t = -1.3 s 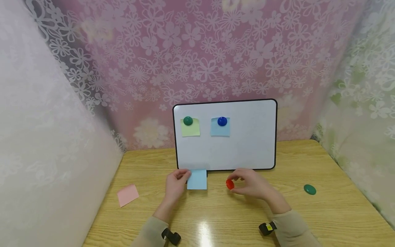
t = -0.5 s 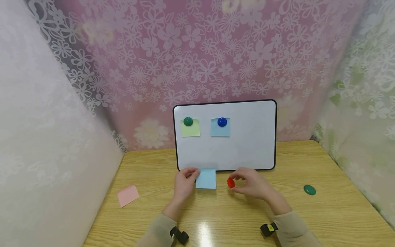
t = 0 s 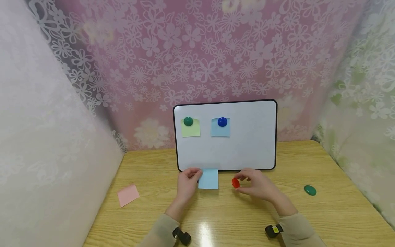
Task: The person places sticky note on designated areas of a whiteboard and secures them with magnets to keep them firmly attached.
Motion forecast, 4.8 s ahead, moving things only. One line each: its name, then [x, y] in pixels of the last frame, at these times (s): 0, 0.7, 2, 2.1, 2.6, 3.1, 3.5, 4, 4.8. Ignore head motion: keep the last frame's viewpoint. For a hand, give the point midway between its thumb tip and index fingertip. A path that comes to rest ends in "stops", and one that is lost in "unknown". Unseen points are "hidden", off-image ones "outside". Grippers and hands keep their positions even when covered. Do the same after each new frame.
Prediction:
blue sticky note: [209, 179] [214, 175] [214, 167] [215, 166] [217, 164] [222, 161] [222, 158] [223, 155] [222, 154]
red round magnet: [236, 183] [235, 179] [230, 172] [230, 171] [230, 164] [231, 159] [229, 157] [228, 155] [224, 151]
left hand: [206, 170] [211, 166] [212, 158] [212, 158] [216, 156] [219, 152] [220, 150] [221, 147] [220, 146]
right hand: [239, 185] [239, 180] [234, 173] [233, 172] [233, 165] [234, 160] [232, 158] [232, 155] [228, 152]

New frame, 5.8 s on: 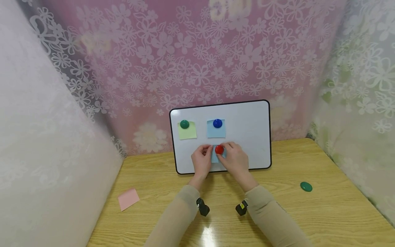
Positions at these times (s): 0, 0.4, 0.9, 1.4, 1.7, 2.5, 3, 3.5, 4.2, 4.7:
left hand: [217, 146] [217, 146] [216, 146] [216, 145] [216, 145] [209, 146] [211, 152] [215, 158] [218, 171] [211, 176]
right hand: [223, 150] [223, 149] [223, 149] [223, 149] [223, 149] [224, 152] [227, 157] [227, 161] [229, 168] [231, 176]

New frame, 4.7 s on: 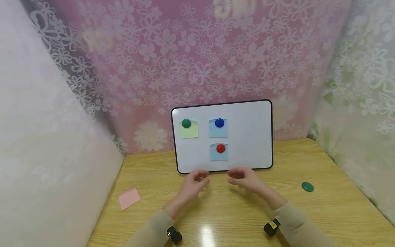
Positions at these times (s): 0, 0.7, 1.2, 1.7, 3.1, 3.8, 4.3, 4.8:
left hand: [213, 176] [196, 181] [180, 183] [163, 187] [140, 191] [135, 192] [132, 196] [132, 195]
right hand: [233, 176] [243, 179] [254, 182] [272, 181] [308, 184] stops

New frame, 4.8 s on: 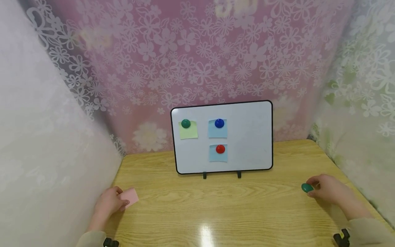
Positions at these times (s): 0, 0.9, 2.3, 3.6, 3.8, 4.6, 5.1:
pink sticky note: [128, 198] [130, 198] [132, 194] [136, 189] [134, 187] [141, 183] [148, 179]
green round magnet: [307, 187] [307, 187] [307, 187] [301, 183] [296, 181] [279, 178] [277, 176]
left hand: [130, 196] [131, 195] [130, 188] [130, 184] [128, 183] [134, 178] [144, 174]
right hand: [309, 189] [310, 189] [309, 187] [302, 183] [297, 180] [280, 178] [279, 176]

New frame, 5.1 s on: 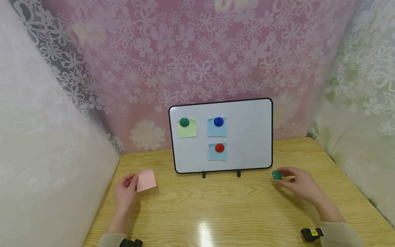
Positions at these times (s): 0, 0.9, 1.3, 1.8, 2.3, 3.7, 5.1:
pink sticky note: [146, 180] [167, 176] [176, 176] [180, 177] [185, 175] [189, 171] [192, 165]
green round magnet: [277, 176] [270, 173] [266, 173] [265, 173] [253, 175] [222, 174] [212, 168]
left hand: [142, 174] [165, 169] [173, 169] [177, 169] [182, 167] [186, 163] [190, 157]
right hand: [279, 175] [273, 173] [270, 173] [267, 174] [256, 175] [225, 175] [215, 168]

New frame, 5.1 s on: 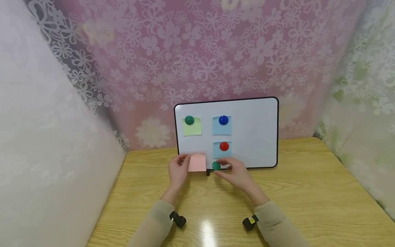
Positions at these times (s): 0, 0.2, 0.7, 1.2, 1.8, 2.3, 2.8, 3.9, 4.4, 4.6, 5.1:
pink sticky note: [197, 163] [197, 162] [196, 160] [196, 160] [195, 158] [195, 156] stops
green round magnet: [216, 166] [215, 165] [211, 166] [205, 165] [203, 162] [202, 158] [200, 154] [197, 150] stops
right hand: [220, 167] [219, 166] [214, 167] [209, 166] [207, 163] [206, 159] [203, 154] [200, 151] stops

